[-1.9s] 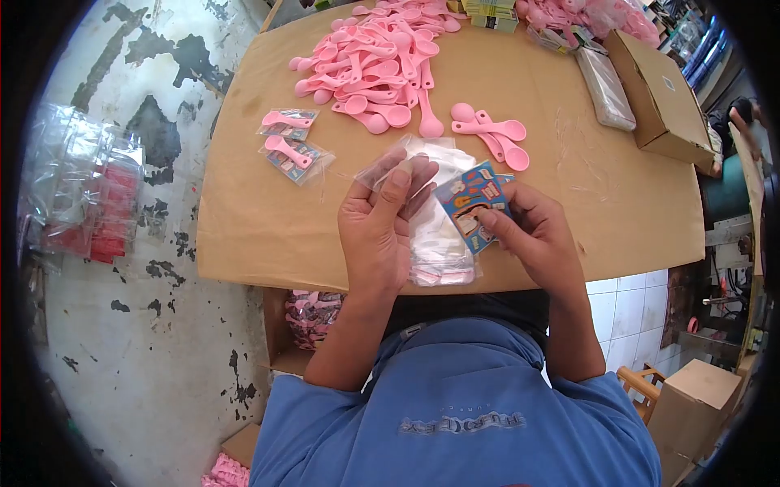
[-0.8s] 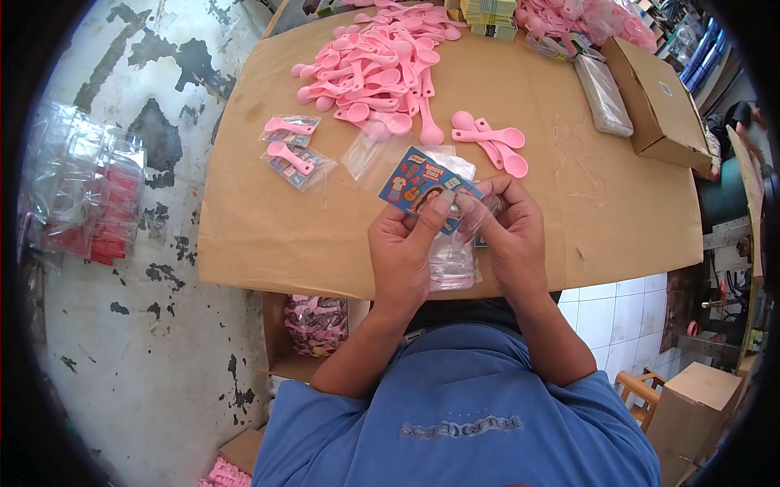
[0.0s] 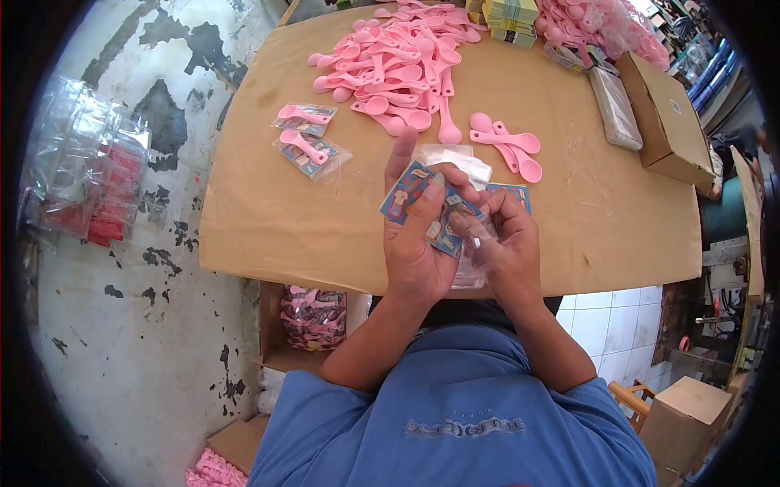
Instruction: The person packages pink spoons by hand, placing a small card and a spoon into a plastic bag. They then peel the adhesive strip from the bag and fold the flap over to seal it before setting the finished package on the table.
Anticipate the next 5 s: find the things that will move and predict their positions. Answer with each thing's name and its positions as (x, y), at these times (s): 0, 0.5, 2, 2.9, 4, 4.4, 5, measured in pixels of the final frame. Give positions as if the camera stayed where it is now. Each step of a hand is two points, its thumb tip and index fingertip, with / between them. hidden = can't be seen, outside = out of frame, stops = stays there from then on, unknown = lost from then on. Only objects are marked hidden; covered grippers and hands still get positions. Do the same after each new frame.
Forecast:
blue printed card: (427, 208) (371, 206) (385, 188) (427, 205) (473, 245) (481, 250) (468, 222)
clear plastic bag: (433, 213) (365, 202) (390, 193) (441, 225) (474, 234) (481, 245) (468, 222)
pink plastic spoon: (507, 140) (507, 140) (416, 202) (421, 191) hidden hidden hidden
left hand: (432, 186)/(408, 132) (343, 172)/(354, 148) (336, 173)/(360, 137) (415, 160)/(450, 143) (481, 227)/(463, 162) (491, 234)/(481, 182) (462, 206)/(465, 179)
right hand: (459, 221)/(473, 219) (499, 206)/(493, 186) (477, 221)/(481, 212) (511, 227)/(499, 208) (494, 176)/(496, 152) (540, 156)/(547, 141) (497, 203)/(492, 190)

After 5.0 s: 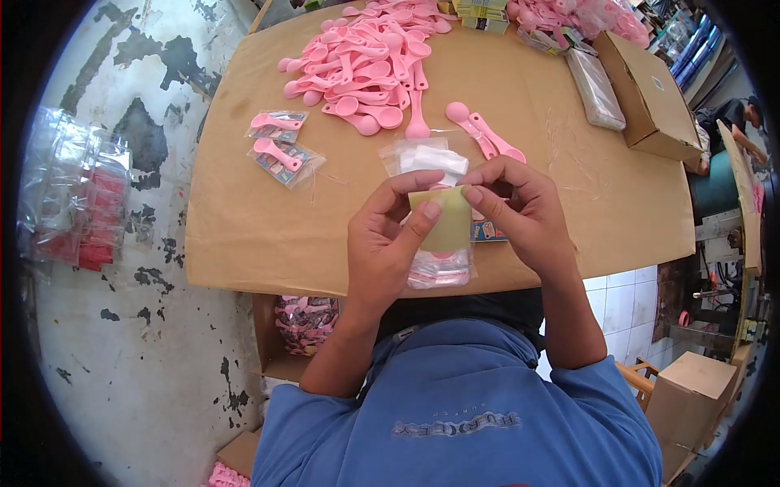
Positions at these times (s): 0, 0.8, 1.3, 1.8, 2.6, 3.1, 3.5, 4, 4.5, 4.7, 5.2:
blue printed card: (442, 219) (457, 240) (361, 210) (262, 151) hidden hidden hidden hidden hidden hidden hidden
clear plastic bag: (442, 219) (458, 245) (361, 210) (262, 151) hidden hidden hidden hidden hidden hidden hidden
pink plastic spoon: hidden (461, 286) (371, 201) (252, 149) hidden hidden hidden hidden hidden hidden hidden
bagged pink spoon with card: (284, 161) (284, 161) (284, 161) (284, 161) (285, 166) (278, 158) (263, 146) (261, 149) (257, 147) (261, 147) (253, 152)
left hand: (434, 204)/(436, 176) (420, 222)/(421, 205) (383, 214)/(382, 182) (258, 175)/(271, 141) (272, 165)/(282, 150) (264, 158)/(271, 142) (254, 155)/(257, 136) (252, 157)/(256, 137) (253, 154)/(255, 135) stops
right hand: (471, 197)/(466, 184) (486, 208)/(481, 201) (492, 203)/(487, 182) (574, 140)/(577, 122) (368, 217)/(351, 191) (334, 234)/(317, 190) (333, 154)/(326, 130) (304, 154)/(308, 110) (323, 171)/(314, 147) (303, 183)/(296, 165) (318, 215)/(309, 203)

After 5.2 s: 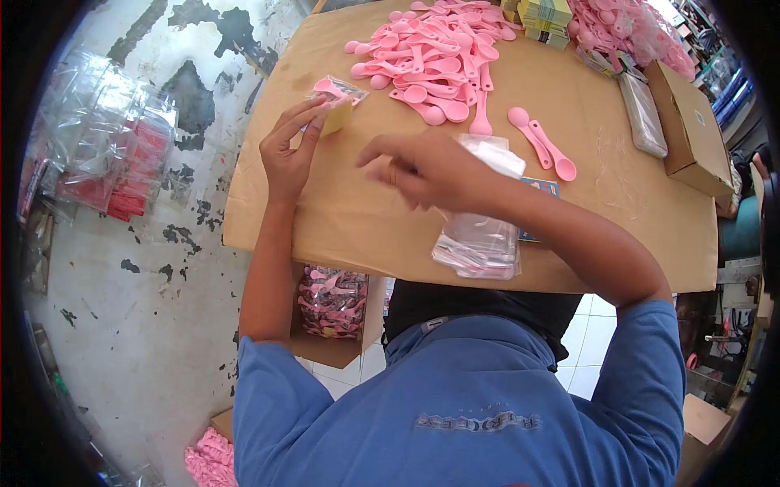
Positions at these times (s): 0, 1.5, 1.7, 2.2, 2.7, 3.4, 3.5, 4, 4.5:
bagged pink spoon with card: (335, 117) (416, 143) (417, 144) (417, 152) (413, 128) (320, 121) (322, 122) (288, 113) (295, 122)
pink plastic spoon: (553, 151) (553, 151) (553, 151) (553, 151) (553, 151) (553, 151) (553, 151) (557, 150) (563, 135)
left hand: (320, 119)/(324, 105) (387, 117)/(386, 100) (383, 119)/(380, 101) (370, 133)/(373, 125) (411, 135)/(402, 99) (303, 124)/(303, 90) (310, 138)/(319, 106) (337, 126)/(334, 100) (469, 190)/(445, 186)
right hand: (385, 189)/(377, 177) (416, 99)/(409, 98) (422, 98)/(414, 98) (439, 94)/(427, 109) (421, 106)/(422, 74) (515, 91)/(507, 95) (545, 81)/(539, 90) (558, 147)/(568, 132) (568, 168)/(587, 175)

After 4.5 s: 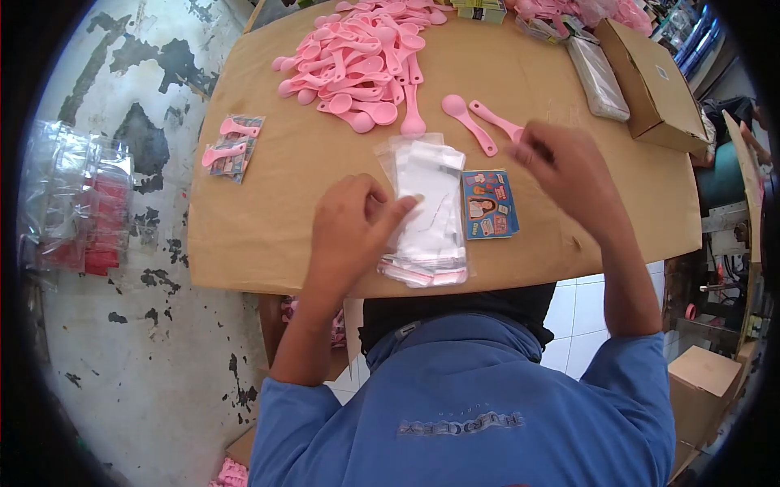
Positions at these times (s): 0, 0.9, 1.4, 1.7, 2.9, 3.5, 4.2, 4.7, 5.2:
blue printed card: (489, 203) (414, 206) (447, 186) (440, 189) (436, 209) (403, 181) (388, 204) (351, 197) (312, 197)
clear plastic bag: (427, 207) (368, 161) (320, 185) (334, 182) (380, 187) (389, 179) (392, 212) (340, 198) (307, 206)
left hand: (402, 199)/(378, 198) (373, 186)/(379, 179) (323, 186)/(319, 166) (358, 184)/(353, 171) (387, 182)/(387, 164) (411, 192)/(409, 172) (380, 183)/(357, 129) (326, 169)/(338, 145) (266, 189)/(283, 152)
right hand: (509, 156)/(534, 158) (440, 214)/(444, 208) (457, 204)/(458, 193) (449, 208)/(443, 198) (450, 218)/(447, 213) (440, 191)/(446, 180) (421, 219)/(437, 217) (450, 223)/(441, 216) (487, 142)/(490, 124)

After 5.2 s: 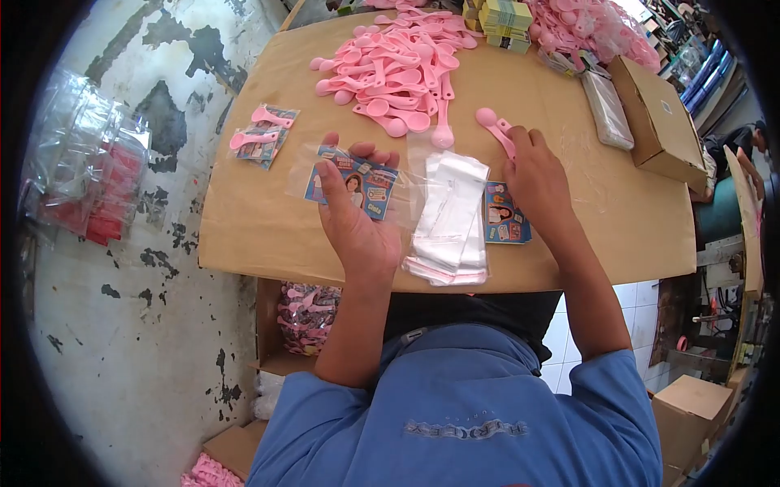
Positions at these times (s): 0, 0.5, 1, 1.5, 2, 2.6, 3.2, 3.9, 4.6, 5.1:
blue printed card: (352, 184) (333, 175) (390, 177) (407, 183) (440, 196) (450, 224) (468, 239) (458, 211) (465, 226) (471, 208)
clear plastic bag: (356, 185) (343, 177) (406, 187) (416, 193) (452, 226) (451, 208) (467, 224) (458, 211) (465, 226) (471, 208)
pink plastic spoon: (496, 129) (482, 160) (412, 188) (401, 173) (437, 190) hidden hidden hidden hidden hidden
left hand: (318, 164)/(333, 137) (290, 159)/(308, 134) (353, 153)/(384, 127) (390, 149)/(412, 131) (425, 157)/(467, 147) (456, 191)/(447, 151) (469, 222)/(455, 160) (443, 192)/(447, 170) (427, 209)/(422, 195) (450, 194)/(427, 144)
right hand: (509, 157)/(513, 141) (506, 191)/(505, 177) (461, 219)/(462, 203) (464, 237)/(460, 203) (467, 209)/(443, 200) (494, 173)/(506, 142) (492, 156)/(496, 142) (478, 190)/(474, 180) (495, 204)/(492, 202) (495, 187)/(506, 152)

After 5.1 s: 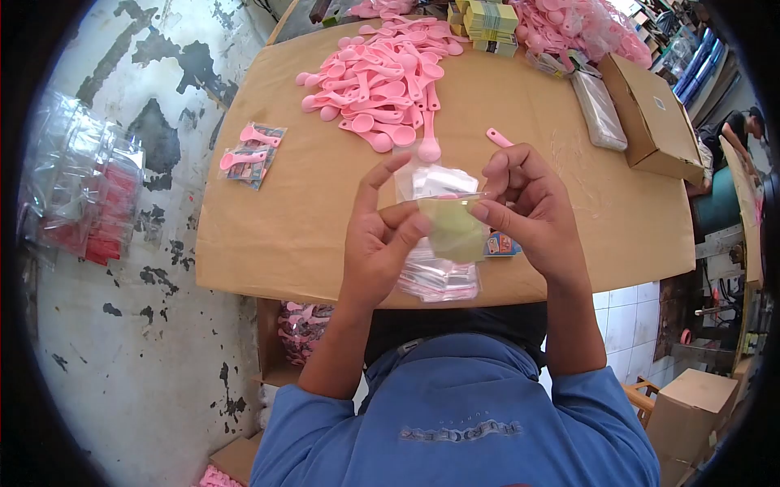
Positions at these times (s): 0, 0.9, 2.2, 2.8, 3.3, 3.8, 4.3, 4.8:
blue printed card: (455, 229) (273, 145) stops
clear plastic bag: (455, 229) (273, 145) stops
blue printed card: (501, 242) (493, 225) (462, 214) (479, 209) (462, 213) (427, 201) (414, 223) (351, 211)
clear plastic bag: hidden (438, 231) (394, 196) (404, 196) (425, 194) (416, 194) (422, 224) (347, 205)
left hand: (432, 215)/(408, 163) (362, 204)/(344, 196) (398, 193)/(391, 181) (406, 195)/(402, 180) (427, 202)/(422, 185) (442, 223)/(426, 181) (406, 196)/(385, 145) (369, 186)/(348, 155)
right hand: (477, 206)/(489, 169) (502, 221)/(530, 224) (480, 222)/(476, 220) (500, 215)/(495, 213) (483, 221)/(480, 216) (460, 203)/(460, 196) (443, 235)/(456, 231) (473, 238)/(467, 231)

